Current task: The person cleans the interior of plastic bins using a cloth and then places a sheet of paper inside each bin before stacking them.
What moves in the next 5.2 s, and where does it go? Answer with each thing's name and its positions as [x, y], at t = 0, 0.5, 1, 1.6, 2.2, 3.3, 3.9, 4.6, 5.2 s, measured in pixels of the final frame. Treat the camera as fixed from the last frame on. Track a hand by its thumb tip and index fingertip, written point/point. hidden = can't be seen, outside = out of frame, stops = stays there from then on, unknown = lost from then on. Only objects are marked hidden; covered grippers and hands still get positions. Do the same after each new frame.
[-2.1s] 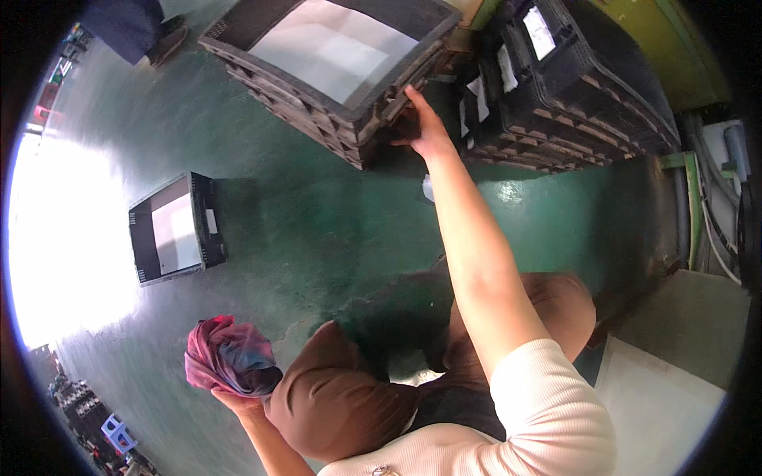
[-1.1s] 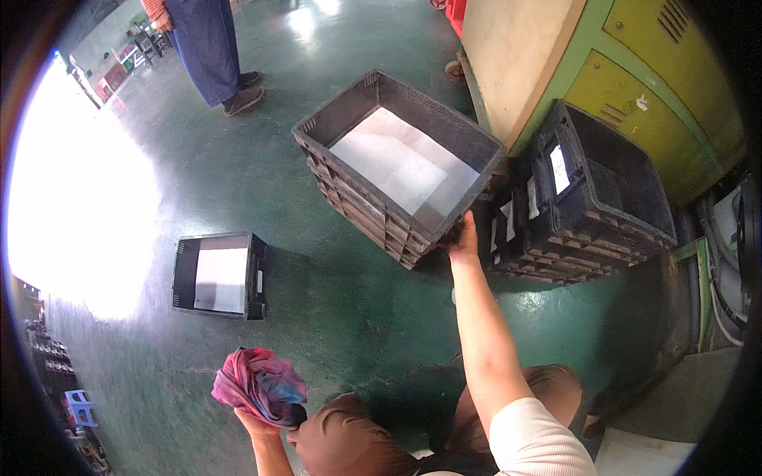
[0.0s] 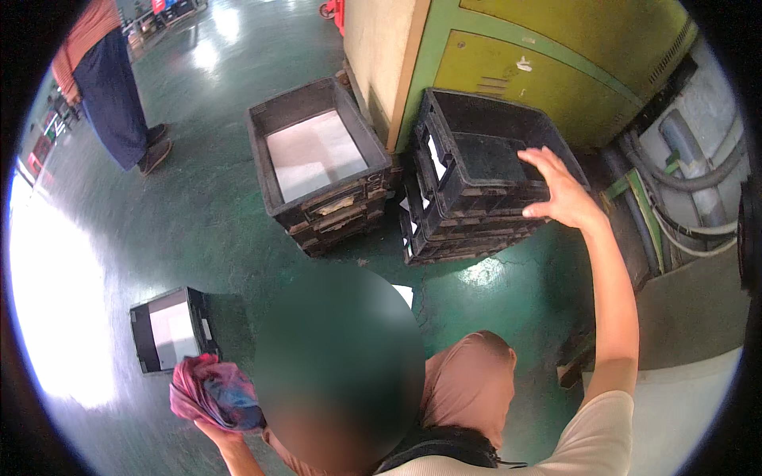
pink and blue cloth: [214, 394] [184, 434] [238, 427] [270, 439] [280, 373] [292, 329] [305, 339] [294, 376] [281, 369]
black plastic bin: [494, 152] [519, 114] [358, 266] [330, 325] [320, 320] [323, 323] [328, 323] [328, 319] [328, 317]
left hand: [185, 404]/[199, 371] [159, 440]/[167, 404] [222, 436]/[221, 417] [261, 449]/[258, 434] [276, 379]/[278, 372] [274, 340]/[263, 334] [276, 343]/[266, 337] [270, 356]/[270, 351] [270, 357]/[271, 352]
right hand: [522, 211]/[515, 163] [628, 171]/[620, 123] [350, 362]/[343, 335] [336, 346]/[334, 345] [329, 371]/[323, 368] [289, 344]/[280, 333] [307, 356]/[300, 359] [299, 386]/[292, 381] [282, 373]/[280, 369]

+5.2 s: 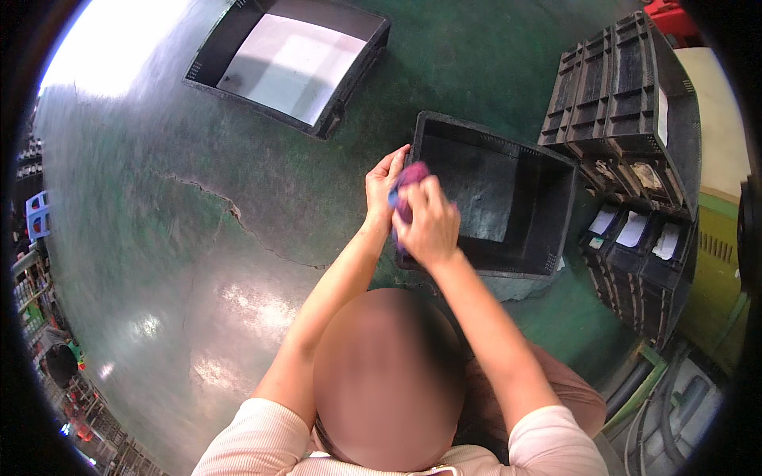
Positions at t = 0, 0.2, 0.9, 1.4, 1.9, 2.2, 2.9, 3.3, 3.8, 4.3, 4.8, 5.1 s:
pink and blue cloth: [408, 190] [432, 136] [571, 186] [514, 252] [508, 172] [534, 181] [459, 215] [531, 208] [496, 163] [539, 180] [546, 208] [528, 229]
left hand: [400, 154]/[409, 147] [406, 141]/[413, 141] [449, 143]/[428, 123] [450, 152]/[425, 137] [444, 145]/[428, 131] [444, 144]/[429, 130] [450, 148]/[436, 132] [451, 146]/[435, 129] [453, 136]/[440, 122] [452, 145]/[439, 134] [451, 142]/[437, 135] [447, 140]/[434, 133]
right hand: [398, 202]/[409, 190] [432, 106]/[444, 93] [572, 203]/[577, 188] [492, 272]/[508, 256] [488, 190]/[498, 162] [513, 196]/[521, 176] [430, 232]/[437, 216] [534, 197]/[546, 197] [444, 155]/[452, 138] [523, 184]/[535, 172] [521, 209]/[527, 197] [480, 235]/[489, 221]

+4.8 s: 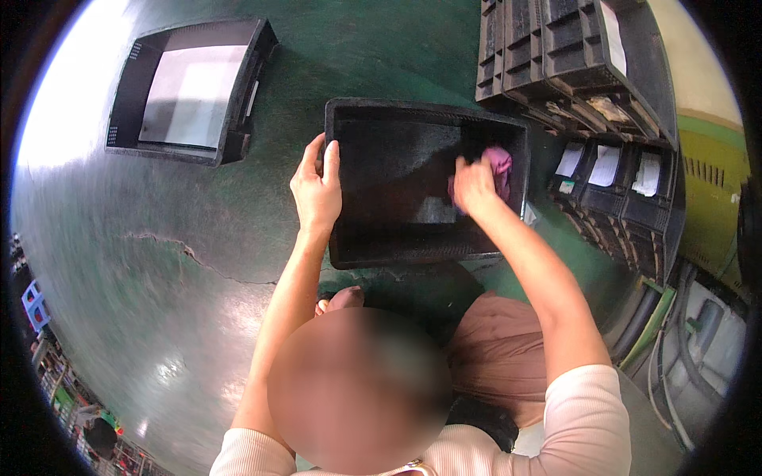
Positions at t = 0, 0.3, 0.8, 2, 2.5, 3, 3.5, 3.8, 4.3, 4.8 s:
pink and blue cloth: [491, 174] [471, 204] [440, 196] [526, 430] [551, 470] [491, 471] outside outside outside [229, 441]
white paper sheet: [613, 39] [613, 39] [613, 39] [613, 39] [613, 39] [626, 29] [623, 31] [650, 39] hidden [466, 251]
left hand: [332, 145]/[321, 138] [330, 142]/[320, 136] [370, 133]/[352, 123] [562, 384]/[553, 366] [587, 438]/[581, 413] [517, 447]/[505, 443] [473, 472]/outside [450, 472]/outside outside [276, 429]/[224, 420]
right hand: [460, 181]/[466, 166] [415, 224]/[425, 204] [370, 182]/[380, 166] [631, 59]/[637, 23] [675, 54]/[670, 41] [634, 74]/[628, 37] [629, 74]/[616, 37] [682, 78]/[673, 58] unknown

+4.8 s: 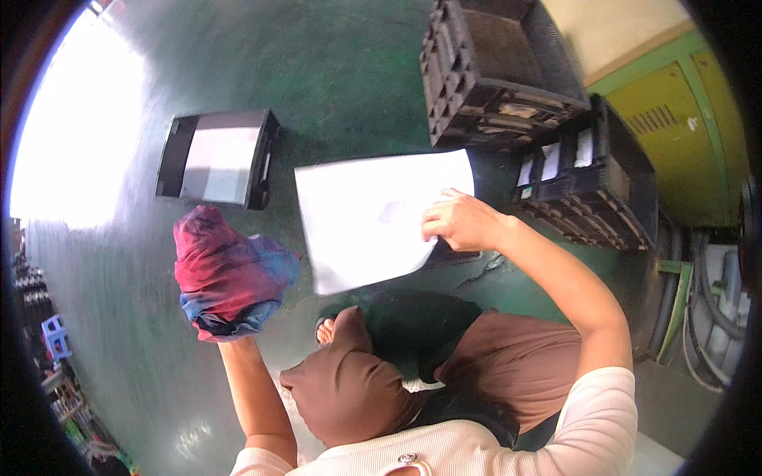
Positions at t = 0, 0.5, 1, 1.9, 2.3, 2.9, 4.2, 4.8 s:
pink and blue cloth: [229, 275] [233, 305] [252, 304] [243, 325] [236, 335] [189, 368] [242, 276] [576, 216]
black plastic bin: [458, 248] [458, 248] [458, 248] [458, 248] [458, 248] [244, 202] [180, 140] [180, 140]
white paper sheet: [379, 217] [365, 229] [374, 217] [380, 217] [180, 149] stops
left hand: [255, 273]/[232, 254] [262, 285]/[239, 276] [284, 298]/[261, 282] [262, 313]/[243, 304] [245, 323]/[229, 312] [198, 346]/[180, 337] [226, 276]/[228, 256] [556, 234]/[567, 193]
right hand: [431, 230]/[417, 238] [377, 250]/[360, 224] [373, 235]/[370, 194] [365, 261]/[356, 212] [390, 215]/[391, 188] [324, 197]/[333, 198] [500, 228]/[493, 203] [632, 219]/[641, 198]

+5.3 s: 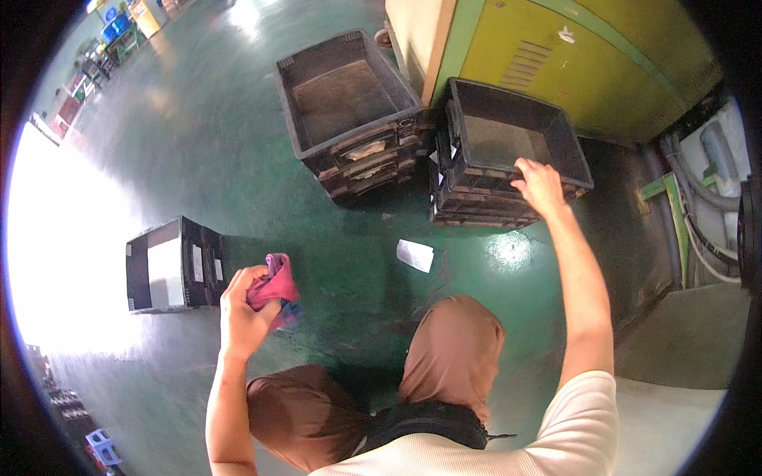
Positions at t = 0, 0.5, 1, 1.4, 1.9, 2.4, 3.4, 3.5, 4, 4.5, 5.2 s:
pink and blue cloth: [275, 292] [432, 254] [461, 233] [455, 224] [331, 288] [174, 374] [206, 398] [206, 398] [192, 393] [260, 289] [299, 250]
black plastic bin: [516, 143] [518, 145] [520, 143] [524, 104] [537, 141] [296, 295] [239, 316] [229, 301] [261, 301] [260, 285] [274, 257]
left hand: [273, 300]/[269, 271] [442, 251]/[442, 230] [469, 197]/[455, 187] [466, 186]/[456, 187] [324, 270]/[330, 265] [155, 371]/[162, 367] [183, 401]/[190, 397] [183, 402]/[189, 398] [173, 388]/[179, 384] [226, 277]/[223, 266] [241, 258]/[238, 249]
right hand: [518, 183]/[521, 164] [495, 194]/[495, 164] [506, 177]/[506, 159] [552, 147]/[554, 130] [622, 227]/[607, 175] [265, 347]/[263, 339] [214, 308]/[219, 299] [197, 295]/[204, 285] [318, 322]/[312, 320] [313, 276]/[306, 266] [317, 254]/[318, 244]

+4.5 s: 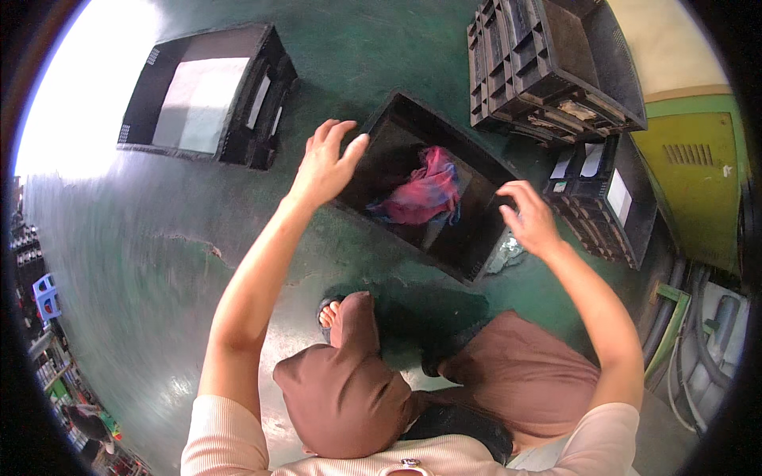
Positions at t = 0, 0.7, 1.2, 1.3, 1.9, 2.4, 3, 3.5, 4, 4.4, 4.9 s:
pink and blue cloth: [423, 193] [453, 154] [455, 144] [451, 144] [386, 158] [391, 153] [393, 162] [467, 172] [448, 205] [368, 178] [322, 157]
black plastic bin: [426, 188] [421, 145] [418, 136] [418, 140] [417, 151] [426, 149] [424, 147] [429, 159] [432, 157] [434, 159] [430, 170]
left hand: [368, 143]/[353, 120] [363, 120]/[359, 103] [357, 118]/[354, 97] [362, 121]/[360, 100] [362, 129]/[362, 108] [368, 125]/[366, 103] [369, 127]/[367, 107] [371, 131]/[366, 107] [370, 134]/[356, 110] [372, 130]/[366, 110] [344, 155]/[350, 150]
right hand: [500, 213]/[500, 195] [457, 169]/[466, 157] [448, 151]/[452, 144] [452, 155]/[461, 146] [371, 182]/[362, 176] [375, 185]/[365, 175] [386, 184]/[382, 181] [468, 176]/[466, 168] [455, 214]/[463, 209] [373, 171]/[377, 159] [329, 155]/[338, 152]

